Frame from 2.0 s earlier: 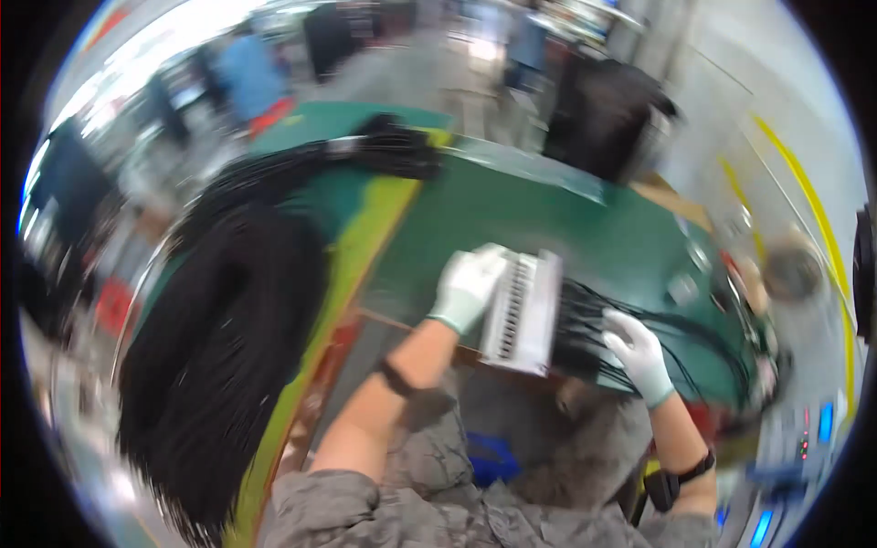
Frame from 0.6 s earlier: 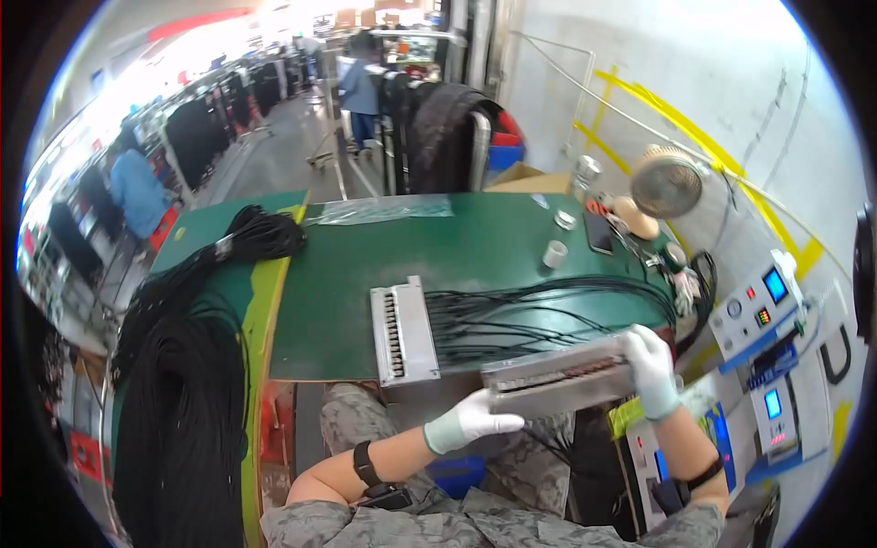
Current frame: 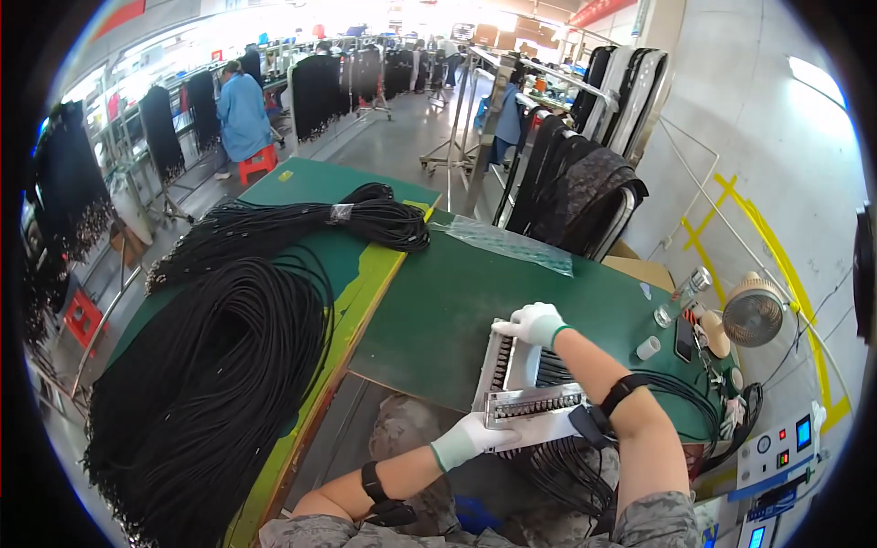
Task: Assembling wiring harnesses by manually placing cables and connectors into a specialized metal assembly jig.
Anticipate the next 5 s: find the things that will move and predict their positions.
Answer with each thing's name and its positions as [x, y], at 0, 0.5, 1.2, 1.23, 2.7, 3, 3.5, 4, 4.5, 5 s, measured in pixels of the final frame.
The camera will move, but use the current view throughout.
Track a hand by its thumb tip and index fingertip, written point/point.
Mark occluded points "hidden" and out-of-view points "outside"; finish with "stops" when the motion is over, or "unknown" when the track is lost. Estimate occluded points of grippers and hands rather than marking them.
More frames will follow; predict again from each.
metal cable assembly jig: [507, 363] [653, 401] outside outside outside outside hidden hidden hidden hidden
metal cable assembly jig: [534, 415] [539, 422] [539, 364] [540, 362] [542, 362] [555, 375] [541, 385] [562, 383] [512, 386] [521, 386]
bundle of black cables: [665, 390] [643, 437] outside outside outside outside hidden hidden hidden hidden
bundle of black cables: [565, 475] [561, 488] [526, 443] [526, 443] [517, 441] [528, 445] [550, 454] [561, 450] [554, 449] [548, 430]
left hand: [518, 436]/[519, 423] [505, 438]/[520, 413] [504, 343]/[511, 340] [499, 342]/[507, 338] [495, 338]/[497, 337] [516, 354]/[517, 346] [512, 404]/[487, 357] [521, 406]/[498, 357] [411, 368]/[395, 328] [491, 410]/[498, 359]
right hand: [496, 333]/[516, 325] [703, 408]/[713, 392] unknown

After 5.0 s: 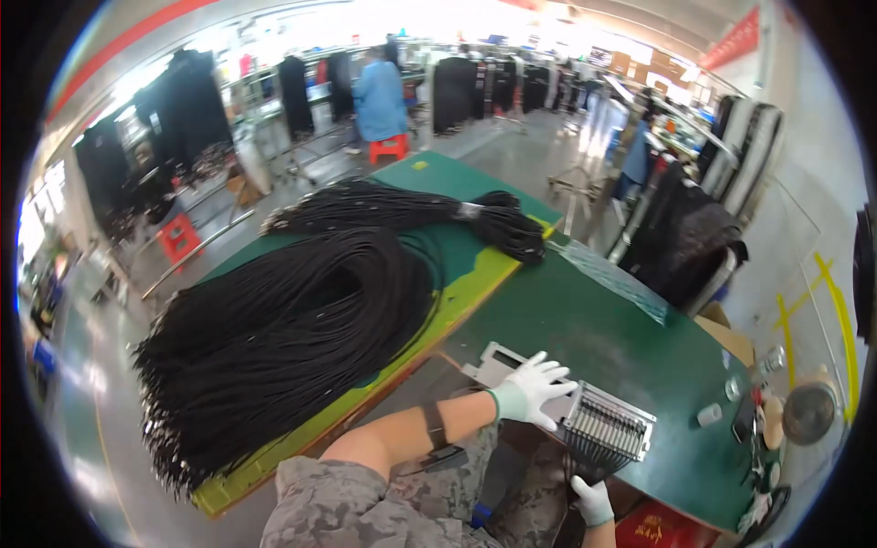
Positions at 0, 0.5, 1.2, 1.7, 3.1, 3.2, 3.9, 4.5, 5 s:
metal cable assembly jig: [582, 410] [576, 408] [632, 415] [632, 415] [575, 399] [566, 402] [541, 406] stops
bundle of black cables: [589, 466] [593, 465] [572, 488] [642, 322] [588, 312] stops
left hand: [547, 426]/[570, 380] [543, 426]/[567, 380] [628, 426]/[627, 453] [492, 230]/[506, 245] [499, 396]/[506, 381] [494, 407]/[499, 393] [381, 269]/[360, 255] [349, 260]/[359, 262] [351, 259]/[360, 262]
right hand: [573, 477]/[569, 460] [579, 491]/[565, 491] [575, 527]/[587, 511] [692, 348]/[693, 341] [595, 429]/[601, 402] [597, 411]/[599, 386] [611, 389]/[612, 372] [616, 385]/[615, 372] unknown

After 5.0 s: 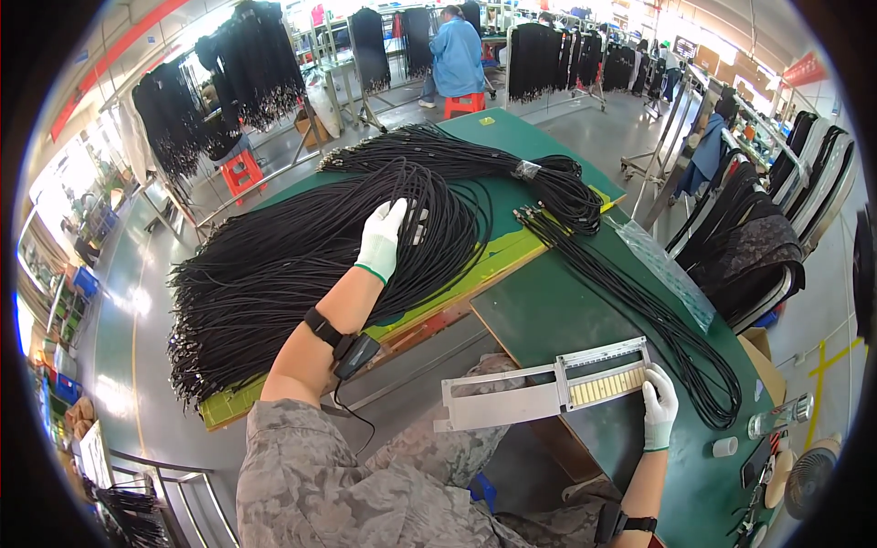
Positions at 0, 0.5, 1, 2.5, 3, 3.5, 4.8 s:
bundle of black cables: [406, 196] [411, 198] [377, 169] [257, 125] [436, 263] [667, 460] [684, 483]
left hand: [402, 200]/[411, 204] [419, 205]/[420, 203] [373, 161]/[383, 170] [180, 196]/[185, 183] [309, 238]/[303, 225] [613, 425]/[613, 405] [528, 400]/[543, 353]

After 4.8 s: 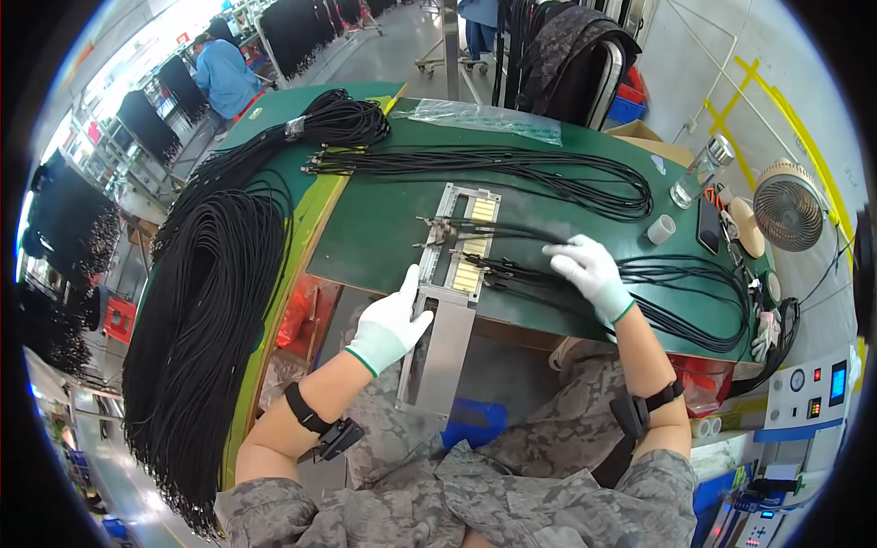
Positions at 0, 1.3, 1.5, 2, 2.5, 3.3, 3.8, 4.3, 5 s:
metal cable assembly jig: [449, 290] [444, 293] [446, 284] [453, 288] [454, 289] [450, 288] [451, 283] [456, 316] [450, 288]
bundle of black cables: [644, 288] [595, 267] [605, 253] [608, 256] [606, 260] [606, 256] [606, 246] [565, 237] [609, 255]
left hand: [427, 318]/[408, 267] [454, 284]/[443, 281] [430, 268]/[423, 269] [419, 264]/[422, 260] [424, 266]/[428, 262] [420, 266]/[425, 262] [459, 298]/[454, 277] [481, 271]/[467, 269] [415, 257]/[421, 252]
right hand: [551, 272]/[551, 253] [485, 294]/[487, 281] [494, 274]/[498, 264] [512, 281]/[516, 281] [509, 285]/[515, 287] [511, 288]/[518, 288] [504, 269]/[510, 257] [494, 269]/[490, 263] [511, 274]/[511, 271]

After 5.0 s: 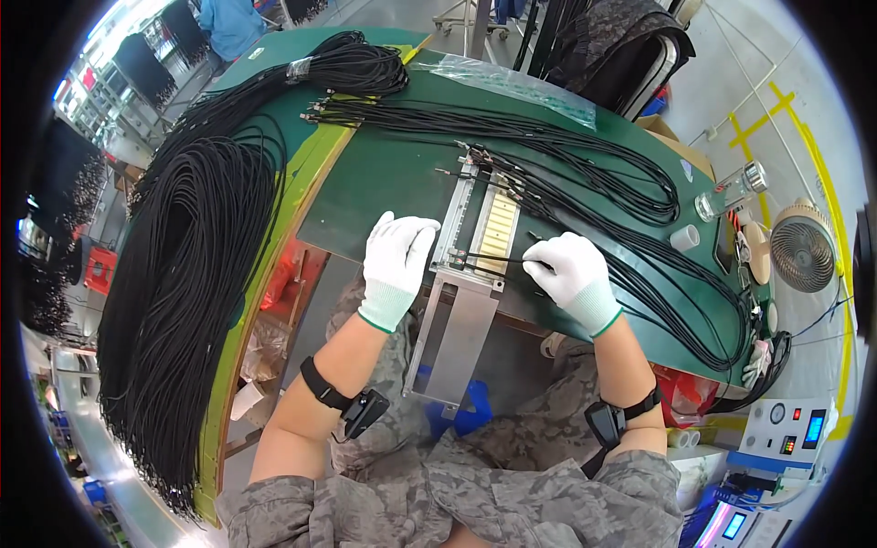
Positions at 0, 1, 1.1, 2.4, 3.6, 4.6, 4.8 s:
left hand: [426, 232]/[433, 227] [483, 272]/[486, 249] [483, 271]/[486, 249] [458, 238]/[461, 225] [465, 235]/[459, 234] [478, 250]/[479, 236] [484, 260]/[486, 240]
right hand: [530, 265]/[531, 262] [538, 232]/[545, 228] [531, 231]/[538, 227] [528, 249]/[531, 246] [498, 253]/[502, 242] [512, 252]/[520, 246] [534, 221]/[543, 216]

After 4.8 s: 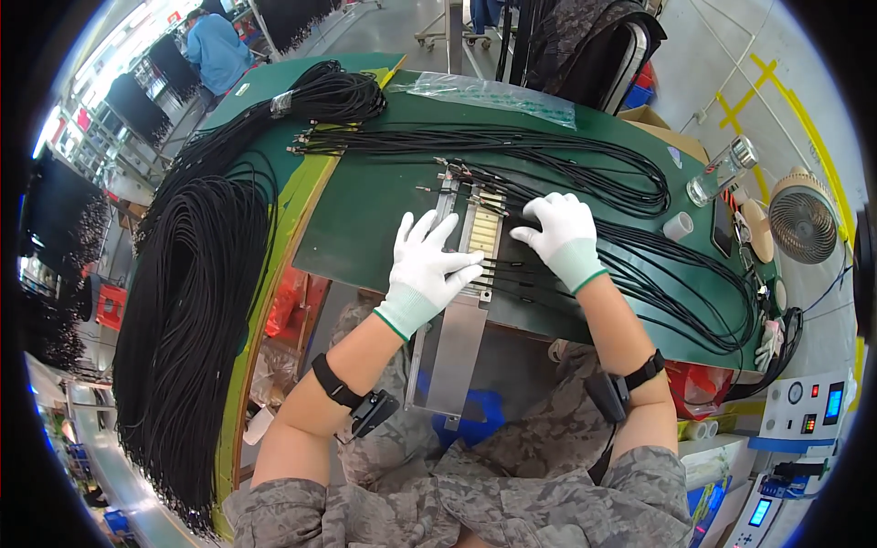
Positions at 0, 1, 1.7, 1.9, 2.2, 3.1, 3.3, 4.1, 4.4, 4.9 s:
left hand: [473, 273]/[474, 253] [428, 234]/[431, 229] [473, 261]/[476, 242] [461, 249]/[461, 237] [455, 241]/[452, 238] [429, 228]/[436, 219] [430, 229]/[436, 221] [466, 258]/[464, 247] [452, 247]/[446, 249] [425, 228]/[427, 226]
right hand: [521, 229]/[529, 223] [513, 246]/[514, 244] [520, 225]/[528, 220] [522, 223]/[529, 217] [486, 253]/[487, 244] [507, 240]/[508, 236] [505, 242]/[506, 238] [511, 243]/[519, 238] [478, 266]/[481, 254] [520, 242]/[516, 236]

